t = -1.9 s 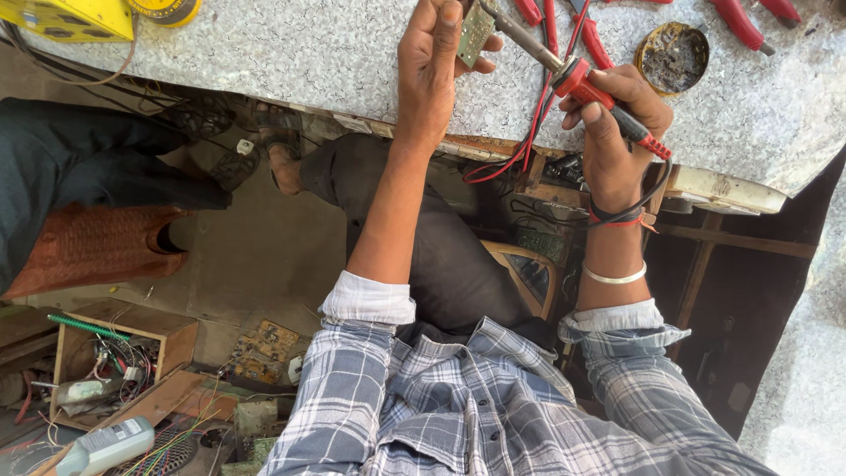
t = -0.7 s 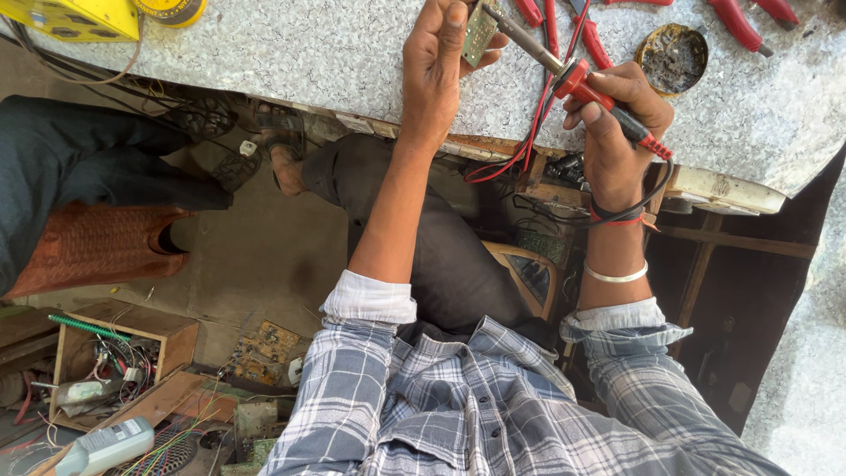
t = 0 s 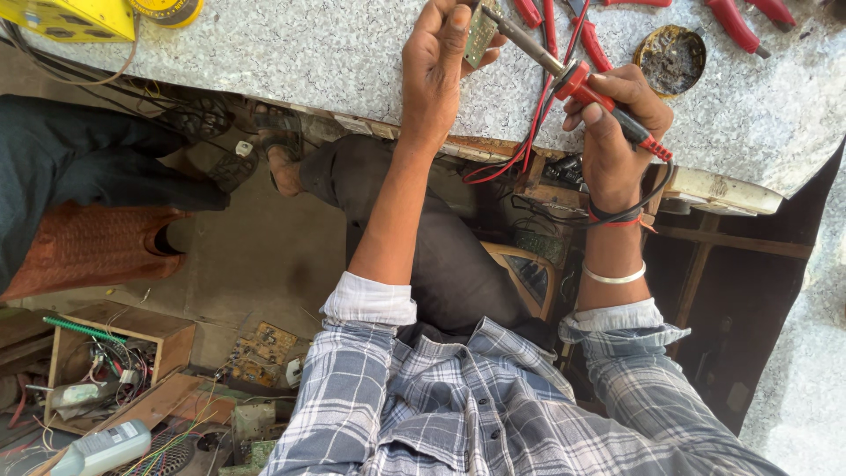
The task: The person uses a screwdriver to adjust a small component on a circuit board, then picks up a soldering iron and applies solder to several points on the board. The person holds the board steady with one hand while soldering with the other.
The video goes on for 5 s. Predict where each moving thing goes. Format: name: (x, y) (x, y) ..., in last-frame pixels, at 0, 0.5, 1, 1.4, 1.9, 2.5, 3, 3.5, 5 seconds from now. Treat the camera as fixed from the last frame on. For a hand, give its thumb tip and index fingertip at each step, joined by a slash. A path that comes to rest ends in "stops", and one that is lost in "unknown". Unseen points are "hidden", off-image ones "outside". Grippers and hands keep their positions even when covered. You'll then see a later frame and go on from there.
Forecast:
left hand: (458, 19)/(483, 9) (458, 21)/outside (445, 21)/(461, 6) (445, 24)/(460, 3) (453, 34)/outside (498, 61)/outside (504, 68)/outside (508, 70)/outside (494, 57)/outside
right hand: (593, 110)/(588, 83) (597, 108)/(593, 82) (575, 115)/(571, 92) (574, 111)/(569, 89) (574, 106)/(572, 83) (612, 97)/(607, 78) (616, 98)/(613, 80) (622, 94)/(608, 77) (584, 108)/(586, 83)

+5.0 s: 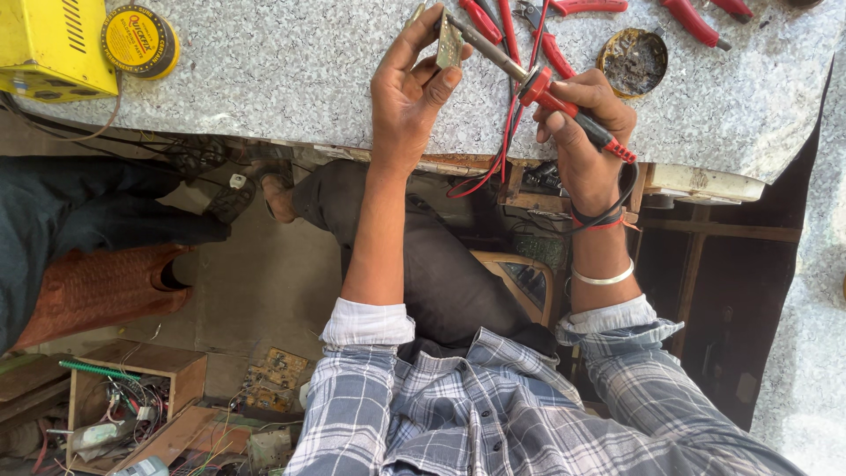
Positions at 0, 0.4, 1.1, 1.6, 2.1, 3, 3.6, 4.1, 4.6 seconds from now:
small green circuit board: (449, 42) (450, 41) (454, 40) (450, 41) (449, 42) (452, 45) (449, 47) (447, 55) (444, 61)
left hand: (461, 75)/(440, 13) (462, 77)/(440, 12) (465, 76)/(443, 11) (462, 75)/(440, 13) (462, 75)/(440, 16) (465, 78)/(441, 17) (461, 77)/(439, 20) (457, 83)/(436, 25) (428, 60)/(438, 29)
right hand: (552, 117)/(552, 92) (561, 116)/(555, 90) (568, 109)/(559, 86) (560, 112)/(554, 87) (554, 114)/(552, 88) (568, 116)/(562, 90) stops

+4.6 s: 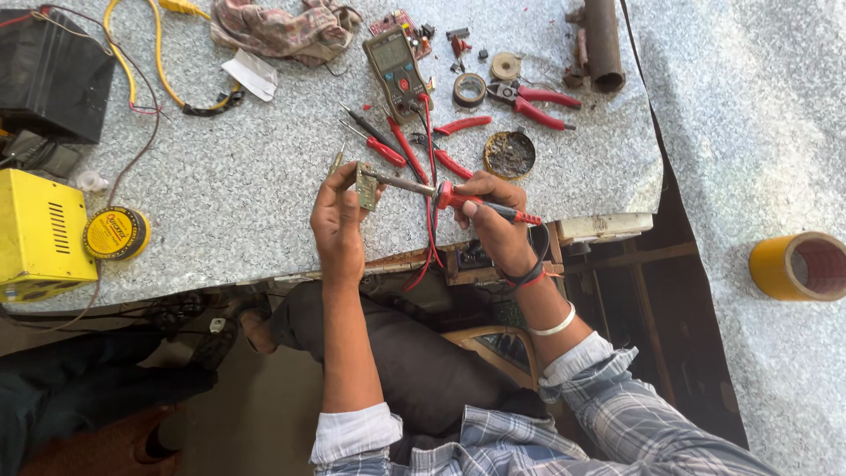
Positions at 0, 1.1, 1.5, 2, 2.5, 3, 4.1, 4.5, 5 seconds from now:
small green circuit board: (366, 188) (360, 199) (358, 199) (359, 198) (358, 183) (352, 176) (363, 174) stops
left hand: (351, 192)/(356, 166) (348, 186)/(347, 179) (346, 186)/(346, 180) (348, 187)/(349, 180) (363, 196)/(348, 164) (371, 201)/(337, 160) (384, 197)/(347, 158) stops

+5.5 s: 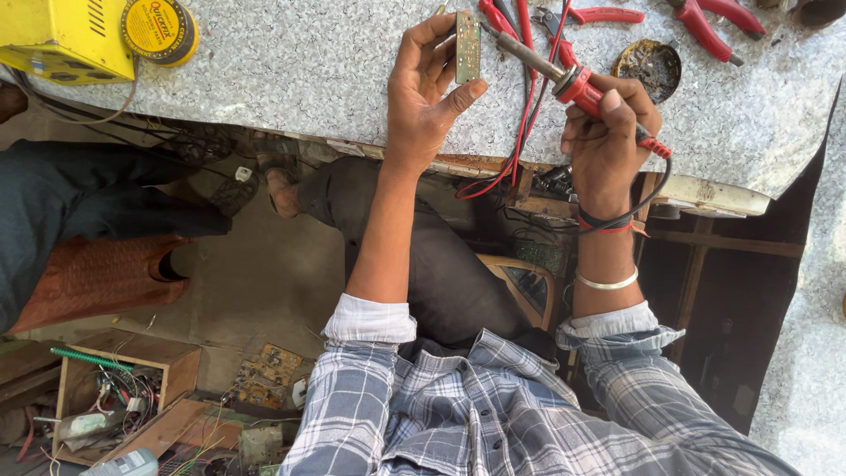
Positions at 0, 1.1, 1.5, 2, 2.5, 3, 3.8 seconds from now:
red and black soldering iron: (578, 87) (569, 96) (569, 97) (567, 98) (565, 99) (551, 104) (549, 102)
small green circuit board: (468, 46) (470, 44) (469, 43) (471, 45) (469, 50) (456, 60) (453, 60)
left hand: (485, 89)/(452, 24) (488, 82)/(457, 21) (486, 81)/(455, 21) (491, 83)/(459, 26) (488, 86)/(460, 32) (475, 92)/(438, 43) (477, 91)/(436, 46)
right hand: (618, 93)/(592, 87) (590, 119)/(582, 98) (587, 120)/(581, 103) (584, 121)/(577, 105) (581, 121)/(574, 106) (565, 125)/(561, 111) (565, 124)/(556, 113)

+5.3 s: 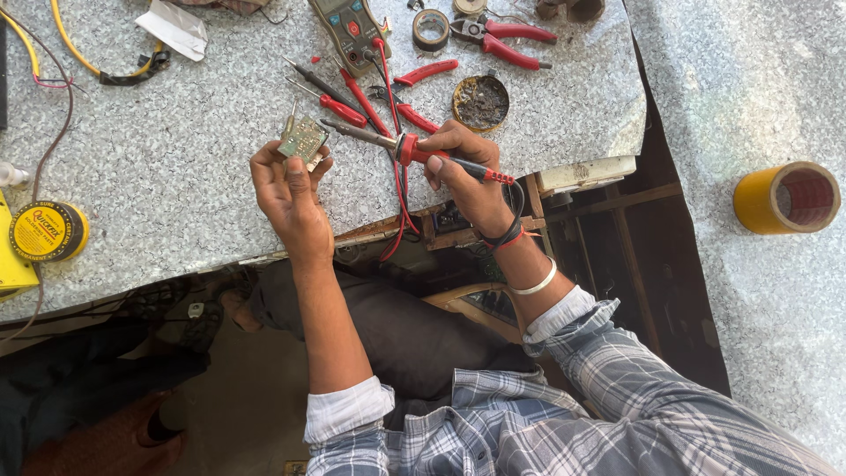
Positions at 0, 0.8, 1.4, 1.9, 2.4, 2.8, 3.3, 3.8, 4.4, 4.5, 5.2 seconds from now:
small green circuit board: (303, 139) (303, 140) (312, 134) (323, 129) (328, 129) (322, 131) (319, 131) (319, 130) (319, 132) (320, 131) (313, 156)
left hand: (294, 160)/(287, 146) (287, 159)/(293, 138) (286, 152)/(301, 125) (309, 150)/(310, 120) (335, 151)/(320, 124) (332, 149)/(321, 126) (329, 151)/(320, 130) (328, 150)/(317, 130) (327, 154)/(315, 132) (327, 153)/(315, 132) (309, 164)/(298, 149)
right hand: (431, 158)/(421, 149) (434, 159)/(423, 151) (449, 148)/(437, 141) (450, 148)/(439, 139) (452, 149)/(440, 139) (439, 166)/(427, 148) (437, 166)/(424, 148) (434, 167)/(422, 150) (436, 165)/(422, 150) (437, 164)/(422, 150) (432, 175)/(415, 166)

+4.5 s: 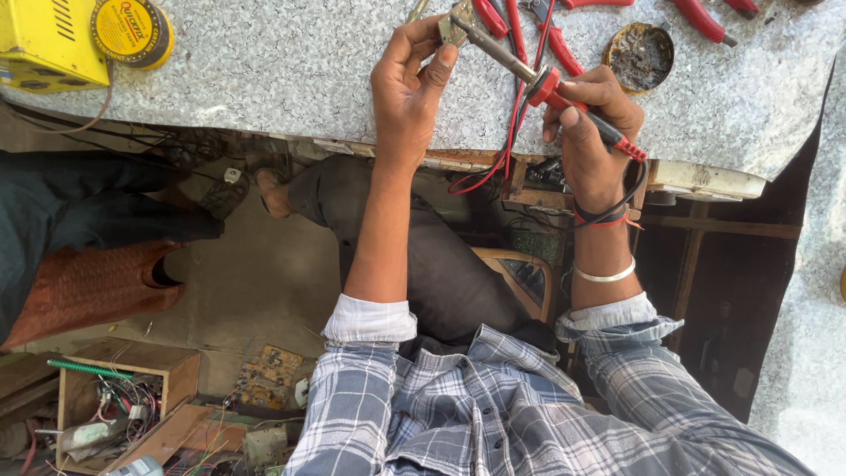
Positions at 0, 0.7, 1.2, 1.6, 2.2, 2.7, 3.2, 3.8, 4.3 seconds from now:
red and black soldering iron: (547, 89) (540, 104) (530, 104) (536, 102) (538, 100) (540, 98) (542, 98) stops
small green circuit board: (455, 26) (434, 53) (420, 57) (426, 57) (440, 49) (445, 48) (447, 50) (448, 48) (446, 32)
left hand: (453, 55)/(447, 25) (430, 61)/(418, 39) (411, 61)/(400, 51) (418, 61)/(404, 51) (442, 63)/(426, 48) (454, 67)/(435, 49) (455, 64)/(438, 48) (451, 57)/(439, 49) (435, 43)/(432, 24)
right hand: (572, 112)/(560, 91) (558, 123)/(541, 106) (543, 126)/(536, 107) (551, 122)/(539, 106) (558, 117)/(544, 106) (564, 116)/(548, 104) (565, 115)/(550, 103) (568, 113)/(551, 100) (572, 113)/(559, 96)

